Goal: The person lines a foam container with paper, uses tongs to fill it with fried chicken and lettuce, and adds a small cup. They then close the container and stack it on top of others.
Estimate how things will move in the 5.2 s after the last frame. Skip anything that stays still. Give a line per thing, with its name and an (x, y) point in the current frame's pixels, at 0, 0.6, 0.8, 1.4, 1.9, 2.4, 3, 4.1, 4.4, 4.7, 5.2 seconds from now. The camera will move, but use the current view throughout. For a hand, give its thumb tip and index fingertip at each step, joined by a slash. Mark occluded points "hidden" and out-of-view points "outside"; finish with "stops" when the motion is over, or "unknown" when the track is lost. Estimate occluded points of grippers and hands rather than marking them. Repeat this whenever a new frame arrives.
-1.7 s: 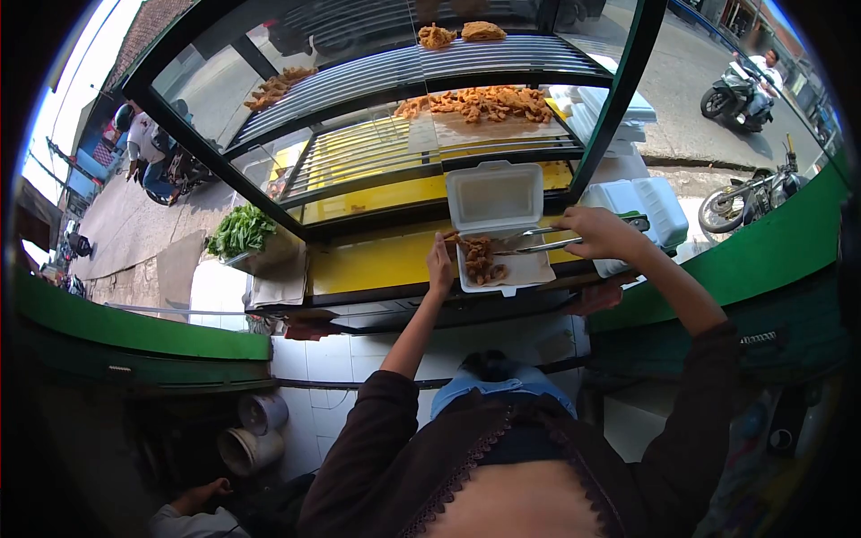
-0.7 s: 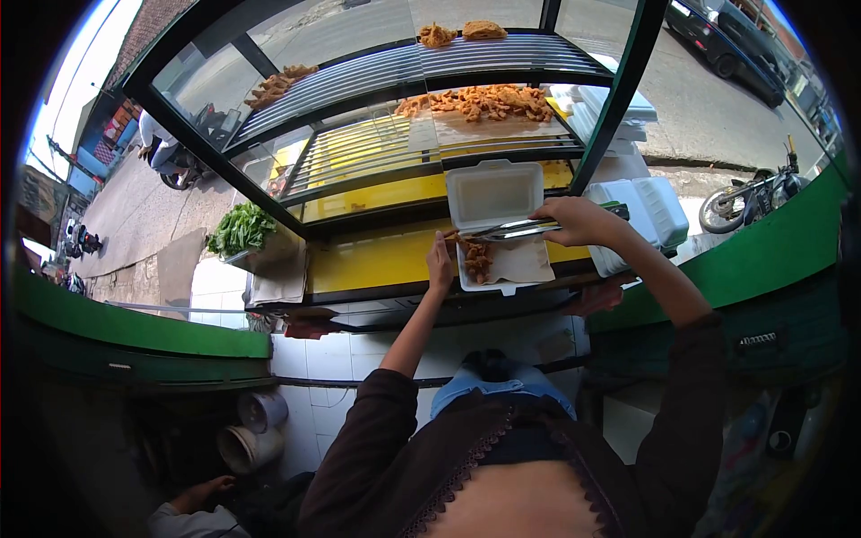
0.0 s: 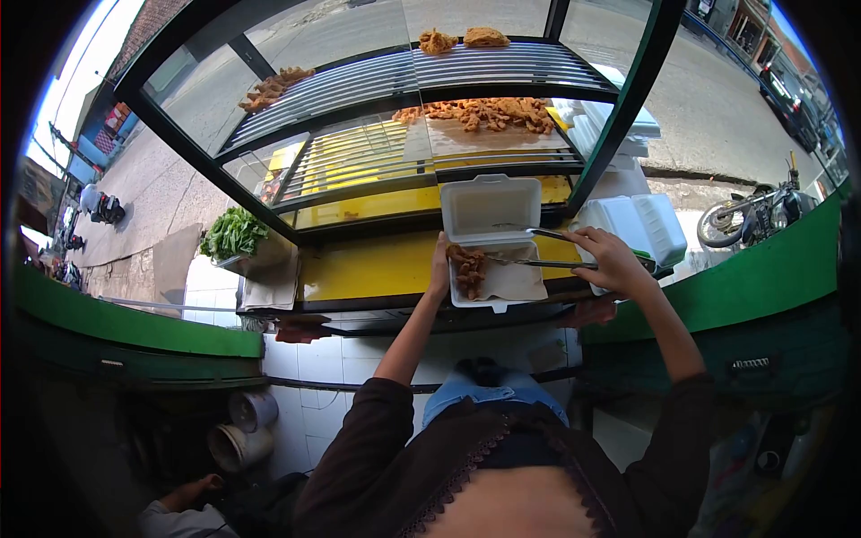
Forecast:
white foam clamshell container: (494, 242) (494, 248) (487, 266) (339, 330) (236, 351) (205, 317) (189, 282) (194, 267) stops
metal tongs with green handle: (572, 254) (560, 255) (545, 265) (375, 312) (229, 292) (223, 235) (221, 235) (206, 238) (196, 234) (193, 240) (196, 241)
portion of fried chicken pieces: (468, 269) (469, 277) (464, 298) (343, 368) (242, 383) (209, 347) (187, 308) (190, 292) stops
brown paper liner: (513, 276) (514, 283) (509, 304) (381, 346) (262, 362) (226, 330) (204, 297) stops
green lettuce leaf: hidden hidden hidden hidden hidden hidden (202, 235) (189, 223) (179, 216) stops
left hand: (442, 235)/(458, 230) (448, 239)/(449, 233) (437, 257)/(437, 247) (294, 352)/(295, 342) (207, 371)/(210, 362) (178, 336)/(183, 329) (164, 291)/(170, 286) (168, 271)/(176, 265) stops
right hand: (579, 272)/(567, 234) (577, 279)/(568, 240) (559, 286)/(546, 247) (403, 325)/(365, 298) (246, 300)/(219, 273) (229, 246)/(222, 217) (225, 245)/(220, 228) (213, 249)/(202, 229) (202, 244)/(192, 225) (199, 252)/(189, 233) (202, 253)/(193, 235)

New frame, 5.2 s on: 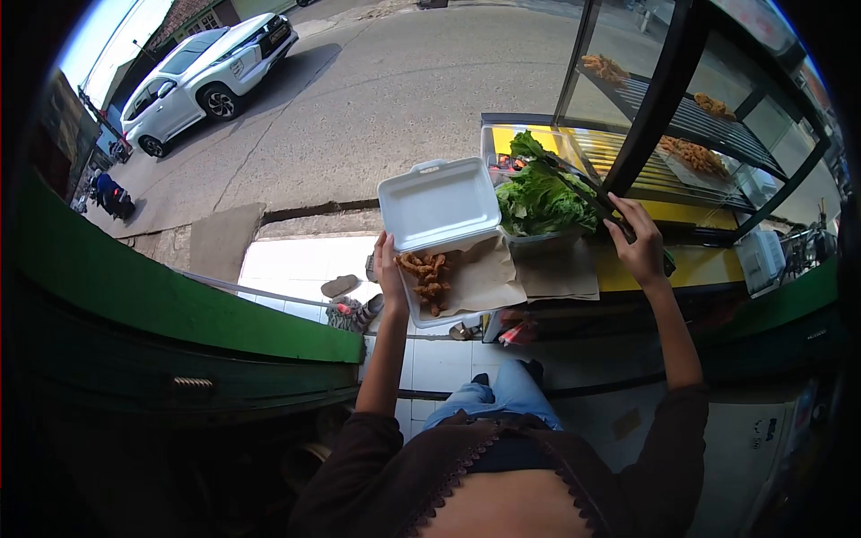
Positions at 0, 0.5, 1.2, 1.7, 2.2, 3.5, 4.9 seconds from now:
white foam clamshell container: (458, 243) (461, 242) (468, 240) (460, 240) (449, 243) (451, 250) (456, 271)
metal tongs with green handle: (603, 204) (592, 224) (592, 285) (612, 239) (610, 220) (599, 278) (582, 287)
portion of fried chicken pieces: (438, 278) (440, 275) (453, 274) (444, 279) (435, 283) (438, 288) (445, 309)
brown paper liner: (489, 277) (491, 278) (506, 267) (511, 262) (502, 263) (492, 296) (493, 281)
green lettuce leaf: (533, 161) (522, 194) (496, 272) (491, 275) (482, 277) (497, 275) (503, 319)
right hand: (611, 223)/(613, 195) (607, 251)/(608, 221) (607, 305)/(597, 273) (624, 262)/(621, 232) (613, 234)/(605, 207) (604, 293)/(588, 267) (583, 301)/(563, 283)

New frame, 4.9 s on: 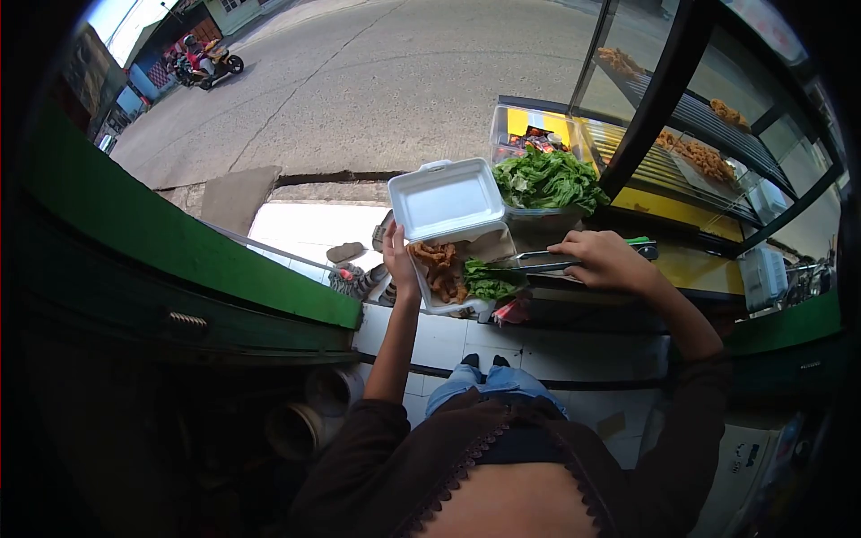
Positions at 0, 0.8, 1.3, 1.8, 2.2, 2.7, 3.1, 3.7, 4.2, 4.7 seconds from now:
white foam clamshell container: (455, 235) (451, 234) (440, 232) (494, 248) (627, 320) (687, 325) (700, 286) (699, 276) (718, 274) (716, 278)
metal tongs with green handle: (572, 258) (580, 242) (559, 255) (621, 271) (695, 348) (728, 358) (723, 259) (706, 226) stops
portion of fried chicken pieces: (440, 270) (436, 269) (424, 266) (473, 290) (595, 348) (666, 348) (685, 309) (688, 301) (710, 302) (709, 307)
brown paper liner: (490, 249) (493, 282) (482, 279) (527, 316) (625, 387) (686, 380) (707, 338) (711, 322) (729, 316) (728, 320)
green lettuce leaf: (492, 280) (485, 253) (470, 256) (528, 287) (635, 362) (692, 359) (708, 317) (710, 304) (729, 298) (727, 301)
sliding glass door: hidden hidden hidden hidden (695, 133) (695, 133) (695, 133) (695, 133) (695, 133) (679, 117)
left hand: (397, 227)/(397, 221) (394, 227)/(393, 221) (382, 227)/(383, 221) (430, 237)/(433, 225) (590, 288)/(586, 276) (670, 300)/(660, 288) (685, 264)/(673, 253) (682, 259)/(671, 251) (703, 267)/(692, 257) (703, 272)/(691, 261)
right hand: (571, 272)/(554, 252) (576, 259)/(560, 228) (562, 270)/(542, 240) (629, 297)/(636, 261) (706, 376)/(722, 357) (739, 382)/(750, 368) (734, 269)/(741, 253) (711, 225)/(707, 217) (728, 240)/(728, 232) (740, 191)/(745, 187)

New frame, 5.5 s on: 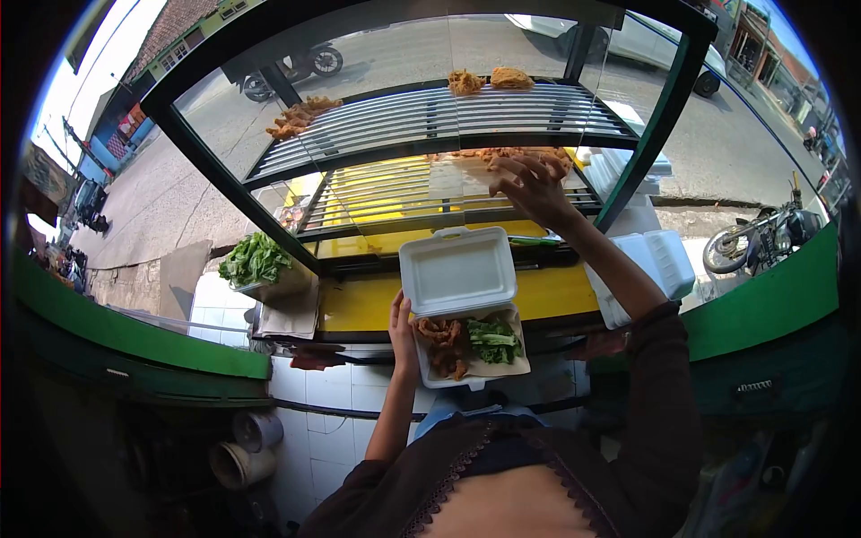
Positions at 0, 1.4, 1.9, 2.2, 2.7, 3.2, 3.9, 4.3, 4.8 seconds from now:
white foam clamshell container: (463, 309) (425, 344) (280, 390) (230, 365) (203, 293) (212, 233) (223, 221) stops
portion of fried chicken pieces: (443, 346) (427, 382) (300, 424) (248, 399) (204, 326) (205, 260) (214, 244) stops
brown paper liner: (498, 366) (485, 378) (341, 418) (281, 397) (230, 320) (225, 265) (231, 251) stops
green lettuce leaf: (494, 339) (470, 355) (326, 398) (271, 378) (224, 304) (225, 249) (233, 236) stops
left hand: (406, 300)/(405, 289) (367, 358)/(366, 345) (252, 411)/(259, 401) (209, 381)/(217, 373) (174, 314)/(182, 307) (182, 241)/(193, 238) (199, 221)/(209, 220) stops
right hand: (500, 188)/(498, 193) (469, 330)/(452, 317) (299, 380)/(291, 368) (244, 357)/(239, 346) (205, 284)/(205, 278) (247, 188)/(251, 183) (271, 231)/(270, 228) (278, 236)/(280, 232) (219, 195)/(224, 188)

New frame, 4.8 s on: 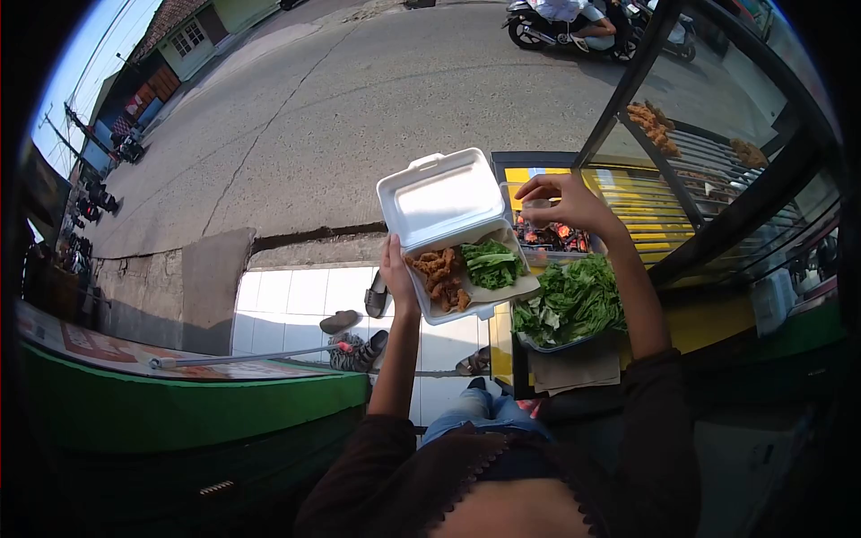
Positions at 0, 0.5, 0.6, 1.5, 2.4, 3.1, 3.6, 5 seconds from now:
white foam clamshell container: (453, 238) (475, 238) (507, 238) (548, 287) (560, 293) (559, 298) (622, 357) (801, 370)
portion of fried chicken pieces: (440, 277) (459, 279) (487, 279) (519, 297) hidden hidden hidden hidden
brown paper liner: (498, 291) (528, 297) (555, 304) hidden hidden hidden hidden hidden
green lettuce leaf: (491, 264) (517, 267) (547, 275) hidden hidden hidden hidden hidden
small clear plastic cup: (537, 211) (493, 286) (521, 289) (549, 292) hidden hidden hidden hidden
left hand: (392, 238)/(402, 231) (410, 233)/(421, 226) (440, 224)/(451, 218) (471, 251)/(493, 229) (505, 262)/(503, 247) (543, 321)/(497, 251) (583, 409)/(596, 328) (793, 381)/(805, 356)
right hand: (527, 215)/(520, 198) (480, 204)/(479, 177) (496, 174)/(498, 131) (569, 292)/(574, 283) (566, 332)/(563, 328) (590, 326)/(614, 298) (646, 385)/(671, 340) (797, 389)/(801, 381)

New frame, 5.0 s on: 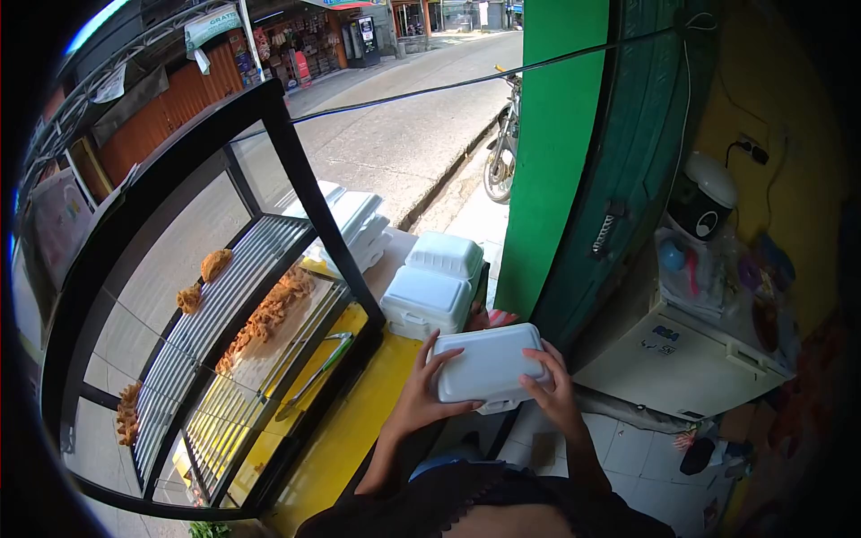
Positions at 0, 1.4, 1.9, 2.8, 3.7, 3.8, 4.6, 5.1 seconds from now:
white foam clamshell container: (488, 366) (397, 250) (409, 255) (409, 252) (393, 271) (393, 272) (397, 257) (397, 257)
stack of open white foam containers: (433, 285) (442, 287) (456, 300) (452, 291) stops
left hand: (475, 407)/(464, 353) (403, 253)/(361, 265) (418, 258)/(373, 268) (459, 285)/(415, 278) (454, 285)/(416, 278) (454, 285)/(417, 278) (443, 328)/(402, 316) (470, 345)/(409, 327)
right hand: (522, 380)/(527, 353) (436, 237)/(430, 228) (458, 255)/(453, 243) (421, 220)/(417, 227) (405, 241)/(405, 246) (406, 241)/(409, 244) (479, 330)/(433, 302) (479, 321)/(444, 306)

